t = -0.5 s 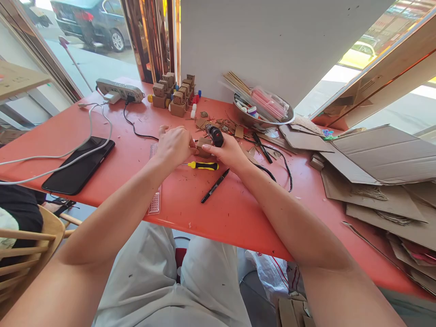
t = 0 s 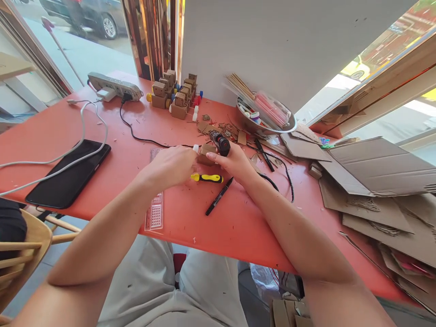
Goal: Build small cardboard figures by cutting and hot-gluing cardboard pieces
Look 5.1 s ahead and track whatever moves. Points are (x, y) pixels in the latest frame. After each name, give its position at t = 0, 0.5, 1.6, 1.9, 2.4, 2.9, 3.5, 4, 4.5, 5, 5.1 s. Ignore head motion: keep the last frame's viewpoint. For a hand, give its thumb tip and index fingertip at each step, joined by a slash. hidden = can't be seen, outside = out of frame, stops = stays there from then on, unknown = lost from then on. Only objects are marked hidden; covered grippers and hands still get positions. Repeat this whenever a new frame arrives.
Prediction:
black hot glue gun: (220, 143) (220, 145) (216, 146) (237, 141) (222, 148) stops
left hand: (189, 165)/(189, 167) (190, 174)/(196, 161) (197, 157)/(200, 157) (197, 157)/(200, 157) (198, 155)/(200, 157) (199, 155)/(201, 161) (200, 157)/(205, 162) (203, 170)/(213, 157) (207, 170)/(216, 157) stops
right hand: (202, 153)/(214, 153) (203, 154)/(215, 154) (200, 154)/(208, 153) (215, 151)/(224, 154) (206, 159)/(211, 151) (206, 160)/(211, 152) (205, 159)/(210, 152) (206, 159)/(209, 150) stops

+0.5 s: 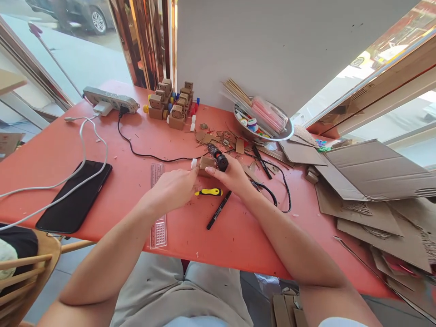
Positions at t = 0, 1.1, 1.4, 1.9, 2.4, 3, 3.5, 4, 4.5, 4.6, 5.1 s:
black hot glue gun: (218, 157) (215, 158) (235, 154) (220, 158) (219, 158) (218, 158) (219, 159) (220, 159) (219, 160) (219, 159) (227, 155)
left hand: (190, 186)/(195, 171) (196, 168)/(200, 168) (196, 168)/(200, 167) (197, 167)/(199, 168) (198, 167)/(200, 171) (199, 169)/(205, 172) (203, 180)/(212, 166) (206, 181)/(215, 167) stops
right hand: (202, 167)/(214, 165) (199, 167)/(207, 164) (214, 166)/(222, 165) (206, 170)/(210, 161) (205, 171)/(210, 163) (204, 171)/(209, 163) (205, 171)/(207, 160) (205, 172)/(207, 161) (203, 171)/(206, 159) (204, 171)/(206, 159) (208, 167)/(217, 167)

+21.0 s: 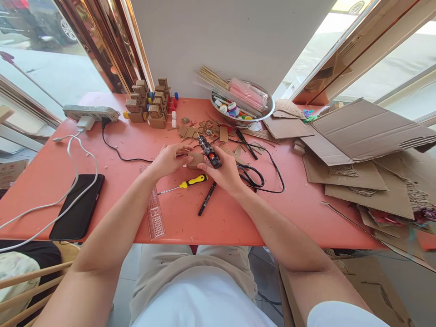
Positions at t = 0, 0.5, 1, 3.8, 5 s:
black hot glue gun: (209, 152) (210, 151) (211, 151) (285, 191) (285, 191)
left hand: (194, 159)/(194, 152) (193, 157)/(195, 164) stops
right hand: (195, 164)/(203, 160) (197, 163)/(206, 160) (198, 161)/(203, 158) (214, 240)/(199, 237) (193, 183)/(190, 154)

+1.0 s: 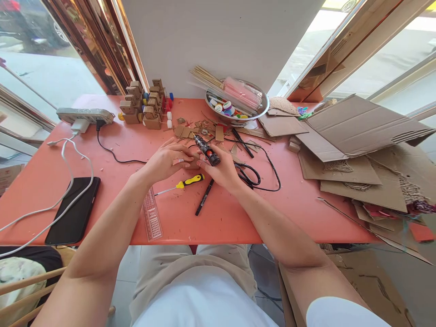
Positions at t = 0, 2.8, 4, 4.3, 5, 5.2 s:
black hot glue gun: (207, 151) (281, 188) stops
right hand: (195, 161)/(200, 158) (210, 239)/(196, 237) (190, 183)/(186, 155) (190, 181)/(185, 154) (191, 176)/(189, 150) (190, 176)/(191, 149)

